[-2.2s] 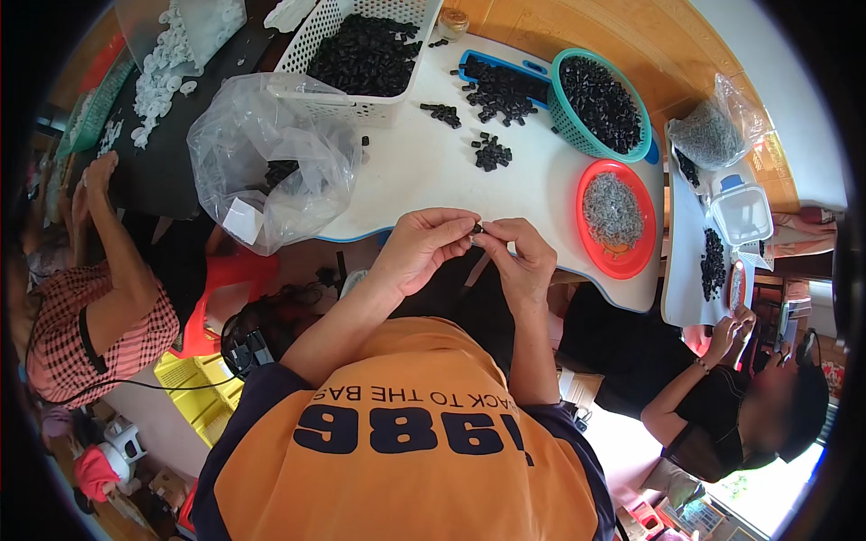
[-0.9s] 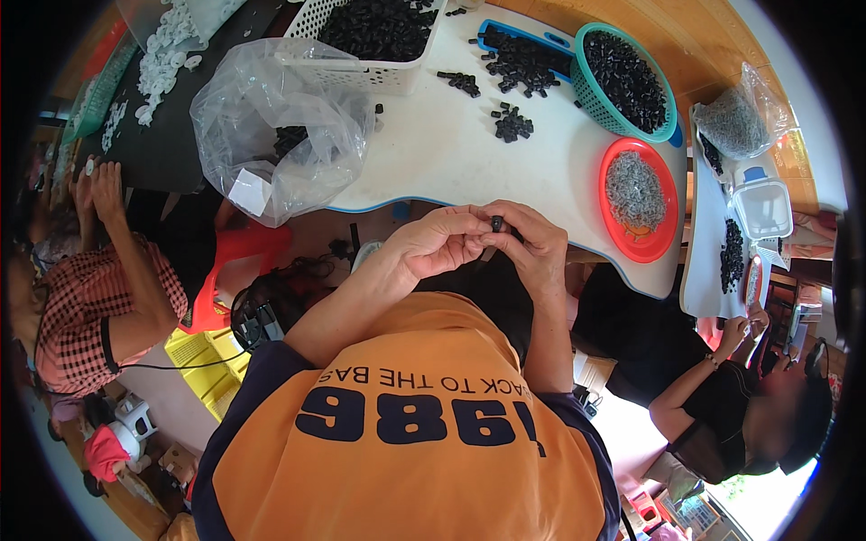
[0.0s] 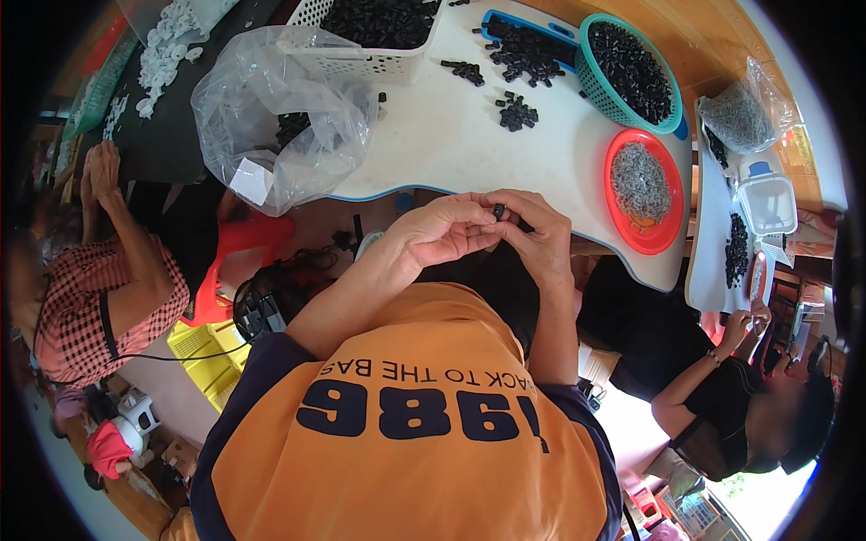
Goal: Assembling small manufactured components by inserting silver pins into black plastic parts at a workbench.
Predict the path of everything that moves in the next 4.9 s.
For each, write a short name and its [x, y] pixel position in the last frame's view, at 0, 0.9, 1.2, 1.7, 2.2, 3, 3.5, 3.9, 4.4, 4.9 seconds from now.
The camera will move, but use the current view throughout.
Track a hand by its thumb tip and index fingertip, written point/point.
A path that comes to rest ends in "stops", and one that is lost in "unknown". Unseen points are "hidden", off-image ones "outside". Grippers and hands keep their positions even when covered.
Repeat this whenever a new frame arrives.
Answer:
small black plastic clip: [499, 211] [489, 208] [487, 209] [475, 151] hidden hidden hidden hidden hidden hidden
small black plastic part: hidden hidden hidden hidden [524, 128] [506, 176] [504, 185] stops
left hand: [489, 215]/[497, 206] [472, 204]/[481, 201] [474, 202]/[485, 201] [457, 140]/[471, 138] [444, 87]/[463, 88] [506, 184]/[510, 172] [503, 192]/[507, 182] stops
right hand: [487, 227]/[492, 196] [478, 223]/[483, 198] [475, 220]/[476, 197] [520, 175]/[521, 157] [528, 136]/[532, 128] [616, 212]/[618, 206] [619, 206]/[619, 203] [626, 211]/[626, 203] [621, 208]/[619, 201] [621, 205]/[622, 201]

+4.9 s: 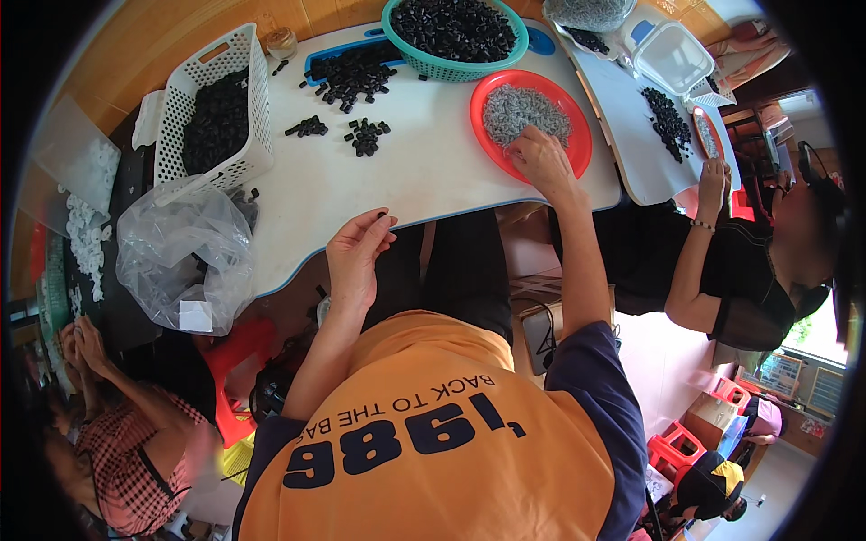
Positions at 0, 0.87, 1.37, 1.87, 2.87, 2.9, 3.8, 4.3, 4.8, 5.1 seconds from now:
small black plastic part: [382, 214] [405, 234] [399, 235] [361, 227] [354, 213] [354, 213] [365, 230] [374, 239] [364, 221] [367, 227]
small black plastic part: hidden hidden hidden [383, 122] [364, 207] [364, 207] [368, 230] [377, 239] [381, 214] [371, 226]
left hand: [382, 221]/[384, 211] [407, 244]/[407, 226] [391, 249]/[396, 232] [361, 236]/[360, 222] [348, 226]/[349, 207] [347, 226]/[350, 207] [349, 228]/[359, 213] [357, 234]/[369, 219] [348, 223]/[356, 217] [350, 228]/[356, 220]
right hand: [516, 154]/[516, 149] [422, 234]/[416, 216] [406, 241]/[395, 218] [387, 121]/[388, 114] [371, 214]/[368, 200] [371, 214]/[367, 201] [358, 240]/[363, 217] [365, 260]/[357, 227] [381, 225]/[376, 208] [376, 235]/[369, 217]

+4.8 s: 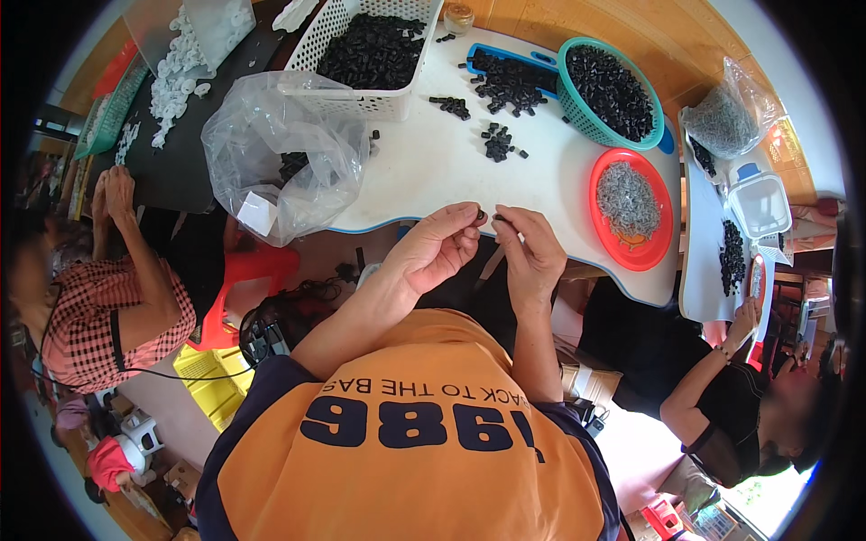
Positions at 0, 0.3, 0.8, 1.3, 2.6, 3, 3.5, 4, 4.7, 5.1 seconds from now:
small black plastic part: [480, 215] [482, 222] [486, 240] [486, 241] hidden [461, 196] hidden hidden hidden hidden
small black plastic part: [499, 218] [487, 223] [488, 242] [488, 242] hidden hidden hidden hidden hidden hidden
small black plastic part: [522, 154] [522, 154] [522, 154] [522, 154] [522, 154] [522, 154] [524, 171] [506, 208] [523, 234] [511, 244]
small silver pin: hidden hidden hidden hidden hidden hidden hidden hidden [545, 239] [518, 243]
left hand: [466, 209]/[474, 208] [467, 215]/[474, 211] [473, 230]/[480, 224] [471, 241]/[477, 232] [467, 237]/[473, 237] [442, 184]/[451, 180] [482, 164]/[486, 148] [502, 215]/[510, 202] [511, 237]/[518, 226] [500, 246]/[511, 238]
right hand: [494, 227]/[499, 210] [486, 233]/[490, 215] [470, 251]/[477, 221] [472, 258]/[480, 228] [465, 257]/[468, 234] [503, 200]/[508, 177] [524, 180]/[520, 172] [600, 224]/[602, 219] [555, 241]/[559, 237] [525, 253]/[529, 246]

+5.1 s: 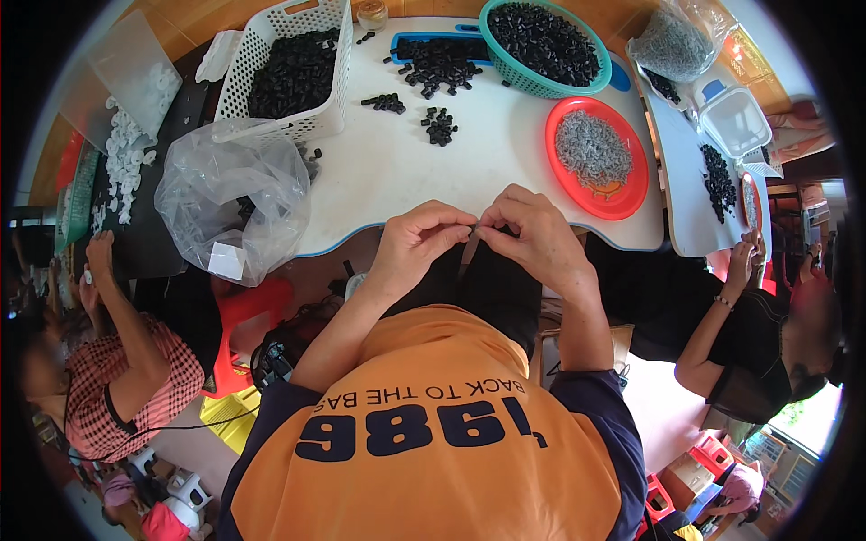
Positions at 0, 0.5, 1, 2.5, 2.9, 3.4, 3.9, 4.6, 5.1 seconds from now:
small black plastic part: [470, 227] [447, 217] [423, 197] [419, 208] [423, 212] [429, 233] stops
small silver pin: [476, 225] [451, 215] hidden hidden hidden hidden hidden hidden hidden
small black plastic part: hidden hidden hidden [427, 208] [430, 210] [436, 232] stops
left hand: [460, 233]/[470, 221] [442, 214]/[450, 206] [413, 201]/[425, 191] [405, 207]/[415, 197] [412, 210]/[420, 200] [419, 231]/[428, 220] [425, 240]/[434, 227] [426, 236]/[434, 228] [420, 234]/[429, 228]
right hand: [486, 233]/[489, 224] [460, 215]/[463, 208] [469, 140]/[471, 127] [431, 217]/[429, 206] [435, 221]/[433, 205] [429, 248]/[422, 224] stops

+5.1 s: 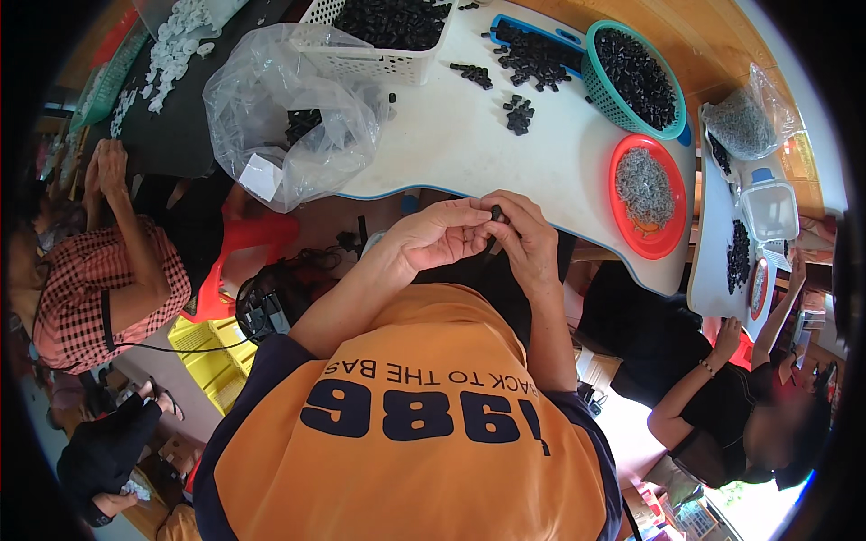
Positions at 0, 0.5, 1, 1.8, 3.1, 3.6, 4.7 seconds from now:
small black plastic part: [495, 212] [493, 220] [492, 220] [474, 133] hidden hidden hidden
small black plastic part: [497, 214] [494, 221] [493, 221] [476, 133] hidden hidden hidden
small black plastic part: hidden hidden hidden hidden [534, 149] [528, 206] [539, 208]
left hand: [480, 211]/[488, 208] [481, 220]/[487, 215] [479, 211]/[483, 214] [466, 128]/[462, 107] [527, 159]/[533, 138] [524, 207]/[527, 197] [527, 207]/[535, 197]
right hand: [482, 228]/[487, 203] [483, 236]/[487, 211] [481, 231]/[487, 208] [534, 139]/[534, 130] [536, 158]/[532, 149] [582, 207]/[582, 200] [619, 205]/[612, 194]

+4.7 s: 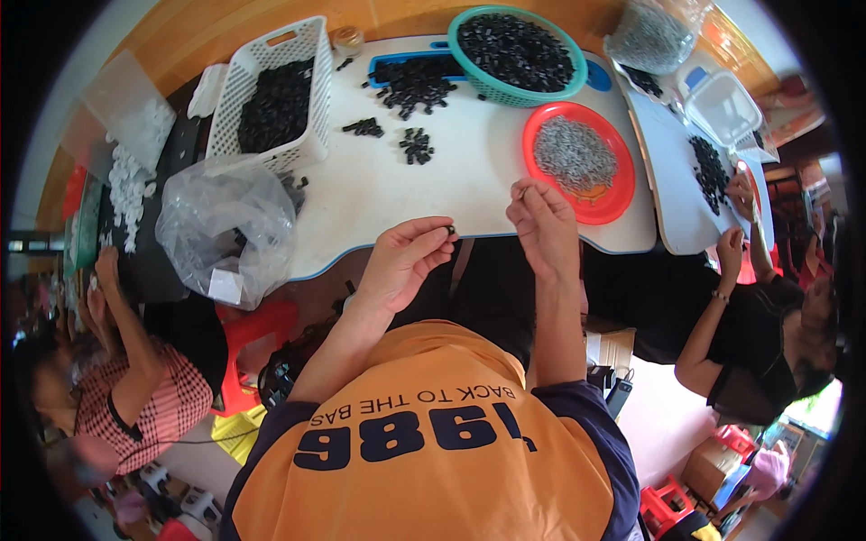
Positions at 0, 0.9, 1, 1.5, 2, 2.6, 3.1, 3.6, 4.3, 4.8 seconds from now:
small black plastic part: [451, 230] [415, 219] [411, 217] [401, 217] [411, 222] [417, 235] [421, 245] [419, 239] [422, 240] [426, 245]
small black plastic part: hidden hidden hidden [455, 156] [424, 219] [425, 235] [426, 247] [422, 240] [424, 241] [428, 246]
left hand: [437, 234]/[445, 220] [402, 227]/[410, 216] [399, 226]/[406, 215] [389, 226]/[396, 214] [396, 228]/[404, 217] [404, 236]/[412, 223] [408, 241]/[414, 234] [406, 238]/[409, 232] [409, 245]/[417, 238] [415, 253]/[422, 241]
right hand: [530, 191]/[519, 183] [443, 186]/[439, 176] [443, 162]/[440, 153] [451, 160]/[451, 153] [430, 222]/[425, 211] [420, 250]/[419, 227] [426, 255]/[428, 234] [428, 246]/[427, 237] [421, 256]/[416, 234] [424, 258]/[418, 237]

